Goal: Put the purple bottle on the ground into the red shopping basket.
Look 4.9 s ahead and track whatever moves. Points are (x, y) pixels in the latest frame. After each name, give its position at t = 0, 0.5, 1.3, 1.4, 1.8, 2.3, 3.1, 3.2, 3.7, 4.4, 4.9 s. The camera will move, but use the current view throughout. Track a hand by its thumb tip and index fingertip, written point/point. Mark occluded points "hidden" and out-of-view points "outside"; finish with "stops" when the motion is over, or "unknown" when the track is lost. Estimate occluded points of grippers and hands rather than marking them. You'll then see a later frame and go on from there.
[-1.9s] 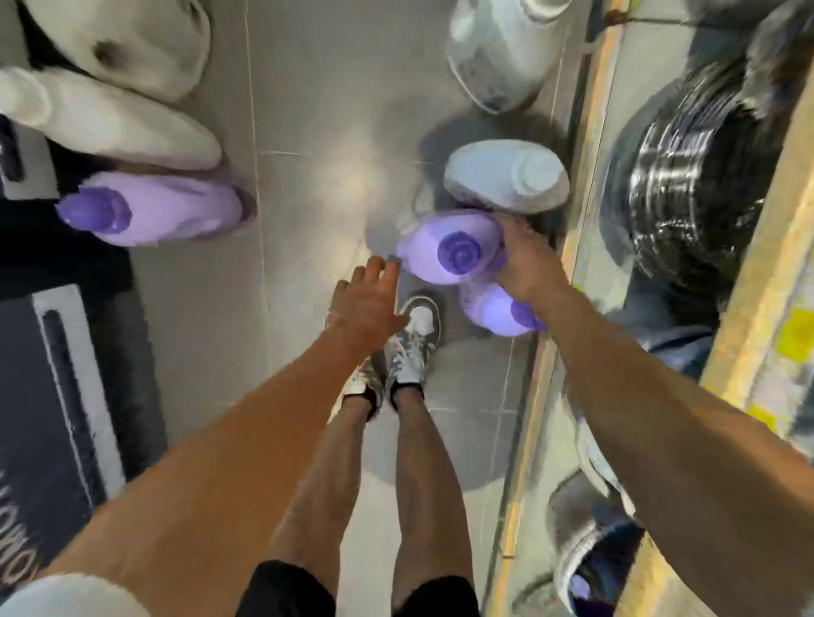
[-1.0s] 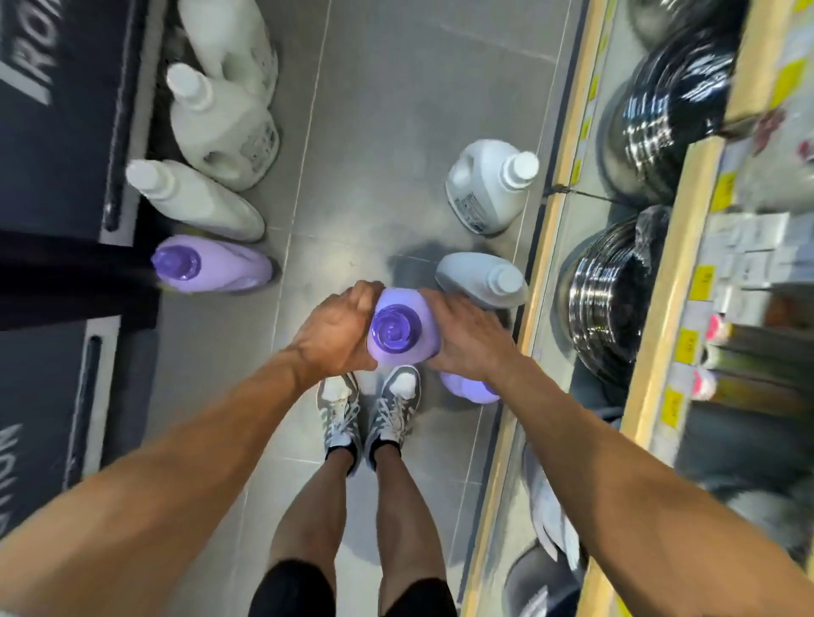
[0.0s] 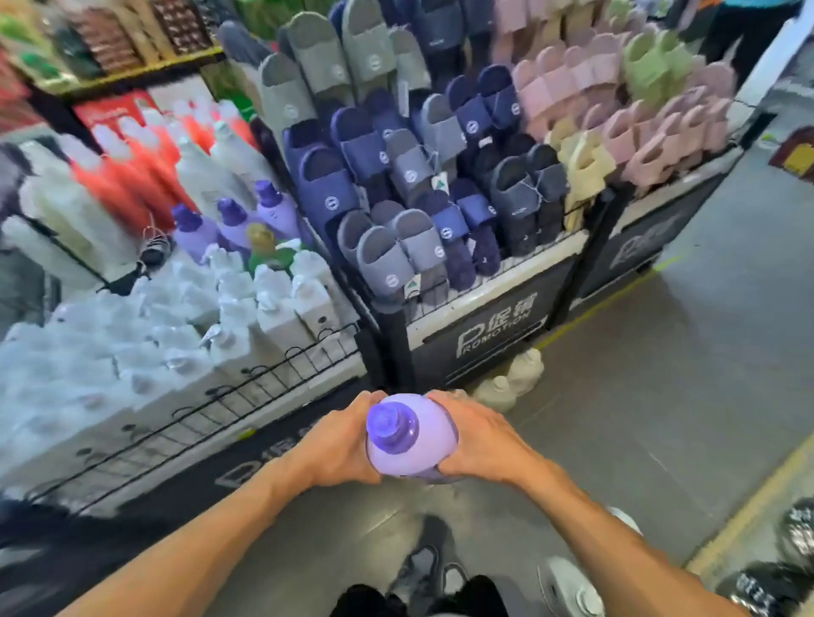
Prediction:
purple detergent bottle: (411, 436) (143, 595) outside outside outside hidden hidden hidden hidden outside outside
left hand: (386, 470)/(389, 415) outside/(82, 604) outside outside unknown
right hand: (435, 464)/(421, 406) outside/(113, 570) outside outside unknown

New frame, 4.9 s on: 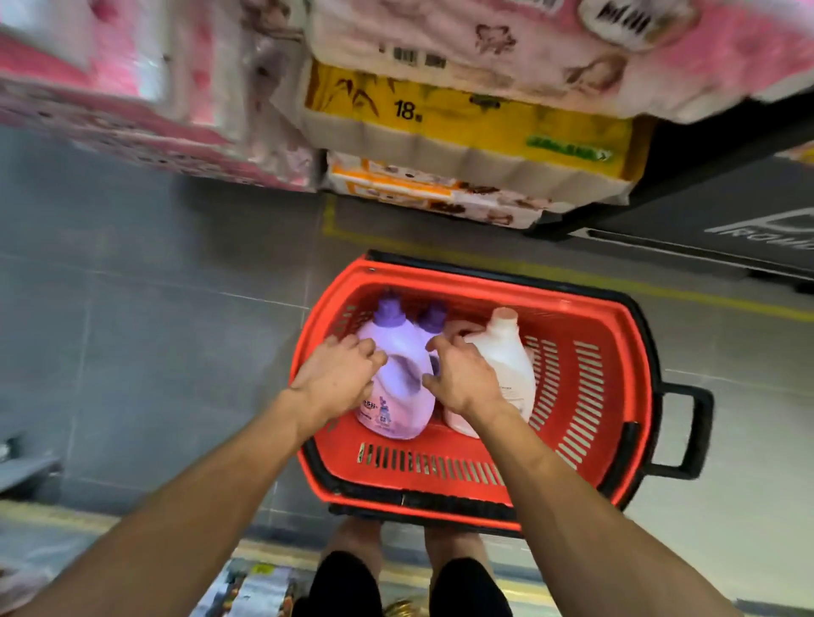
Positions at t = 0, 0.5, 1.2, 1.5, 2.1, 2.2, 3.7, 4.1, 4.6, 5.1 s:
left hand: (369, 381)/(376, 356) (379, 410)/(387, 331) unknown
right hand: (429, 375)/(436, 346) (523, 419)/(549, 365) unknown

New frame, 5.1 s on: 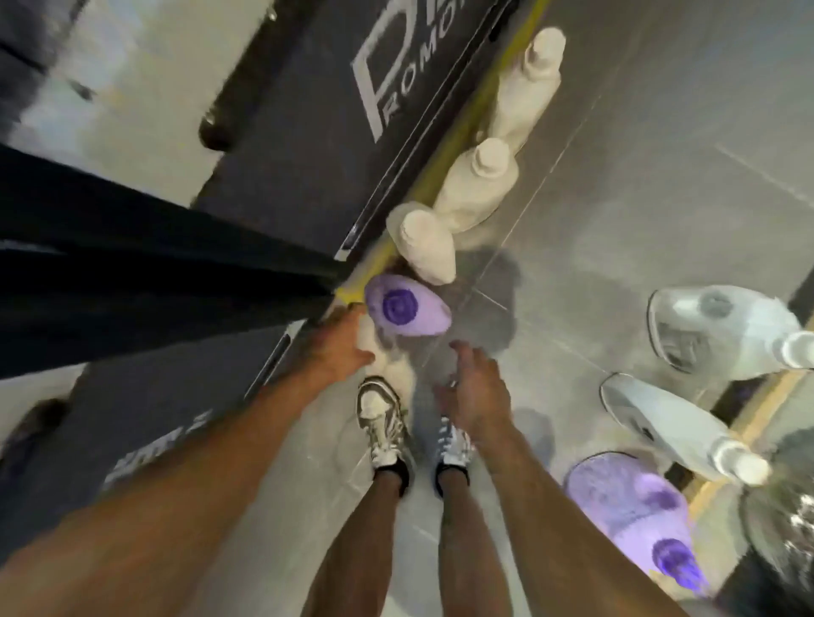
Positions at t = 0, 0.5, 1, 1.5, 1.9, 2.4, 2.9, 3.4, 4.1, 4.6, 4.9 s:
purple detergent bottle: (408, 307) (405, 313) (434, 343) hidden hidden hidden hidden hidden hidden outside outside
left hand: (369, 364)/(362, 315) (389, 337)/(390, 279) (395, 369)/(403, 305) unknown
right hand: (435, 389)/(451, 347) (409, 345)/(425, 295) (451, 389)/(459, 310) unknown

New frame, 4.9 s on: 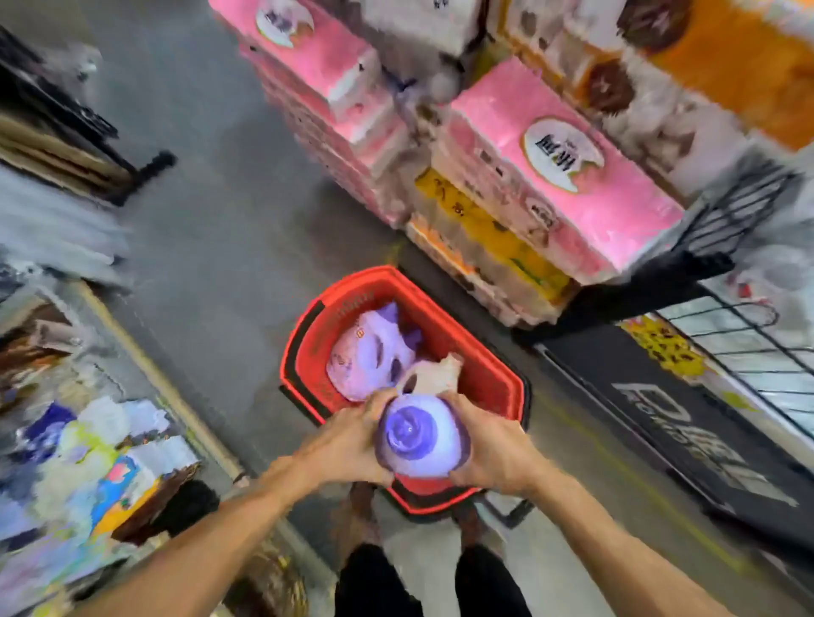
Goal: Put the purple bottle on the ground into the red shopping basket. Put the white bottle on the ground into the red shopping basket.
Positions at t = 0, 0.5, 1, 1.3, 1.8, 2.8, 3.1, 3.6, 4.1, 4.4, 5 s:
purple detergent bottle: (421, 436) (405, 400) (414, 410) (414, 410) (414, 410) hidden hidden hidden hidden hidden hidden
left hand: (390, 470)/(397, 394) (382, 369)/(397, 343) (410, 353)/(421, 333) (441, 371)/(456, 340) (602, 429)/(649, 390) outside unknown
right hand: (438, 472)/(436, 391) (419, 390)/(438, 372) (473, 379)/(486, 369) (500, 392)/(512, 372) (675, 516)/(713, 482) unknown

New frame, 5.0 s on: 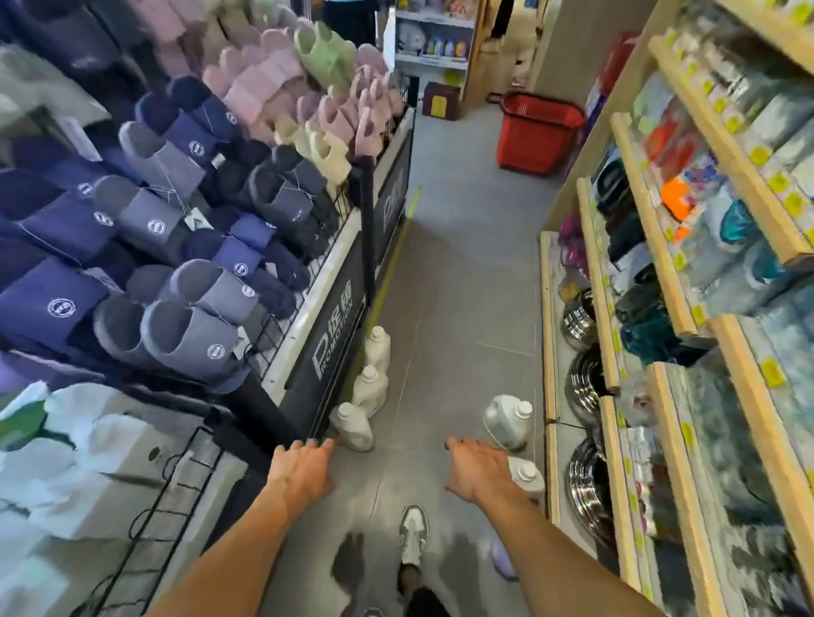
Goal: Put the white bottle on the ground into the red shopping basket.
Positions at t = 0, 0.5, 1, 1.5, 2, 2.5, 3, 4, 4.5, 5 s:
white detergent bottle: (352, 426) (352, 426) (349, 428) (370, 439) (373, 438) (376, 395) (300, 332) hidden hidden hidden
left hand: (335, 474)/(326, 443) (331, 433)/(323, 414) (337, 436)/(336, 407) (360, 444)/(347, 422) (357, 446)/(351, 423) (358, 403)/(343, 381) (291, 362)/(251, 329) unknown
right hand: (445, 475)/(447, 442) (398, 460)/(402, 445) (356, 451)/(368, 427) (369, 444)/(372, 420) (377, 445)/(376, 417) (381, 396)/(374, 360) (321, 339)/(285, 288) unknown

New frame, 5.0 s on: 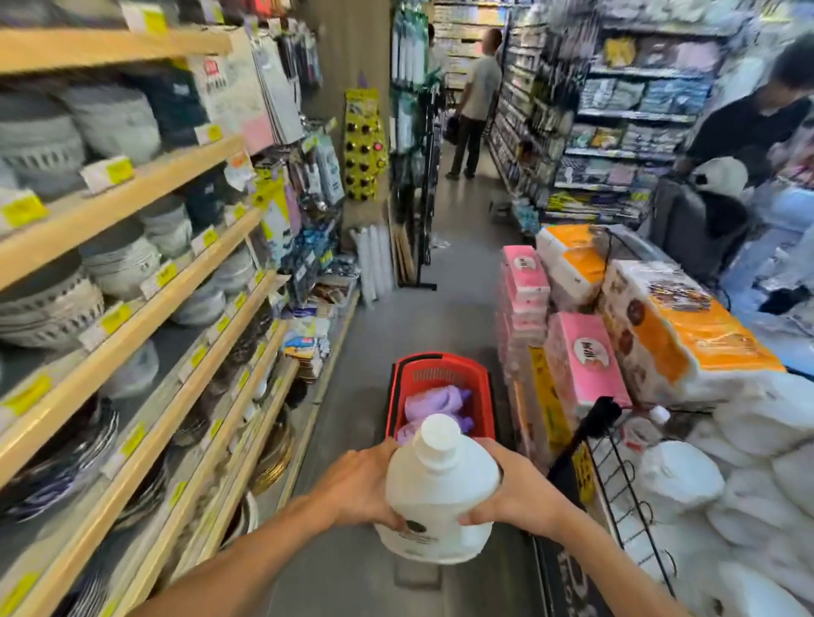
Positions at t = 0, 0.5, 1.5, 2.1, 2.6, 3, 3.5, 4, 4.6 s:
white detergent bottle: (439, 492) (376, 342) (433, 326) (419, 426) (435, 441) (431, 441) (431, 441) hidden hidden
left hand: (410, 524)/(401, 452) (356, 347)/(351, 314) (412, 303)/(433, 296) (416, 393)/(438, 397) (443, 415)/(453, 416) (453, 394)/(466, 395) (499, 354)/(521, 357) (507, 476)/(541, 502) outside
right hand: (456, 513)/(451, 442) (386, 337)/(387, 304) (421, 305)/(448, 300) (419, 407)/(444, 416) (450, 440)/(460, 450) (446, 426)/(460, 435) (482, 381)/(496, 389) (446, 527)/(467, 554) outside

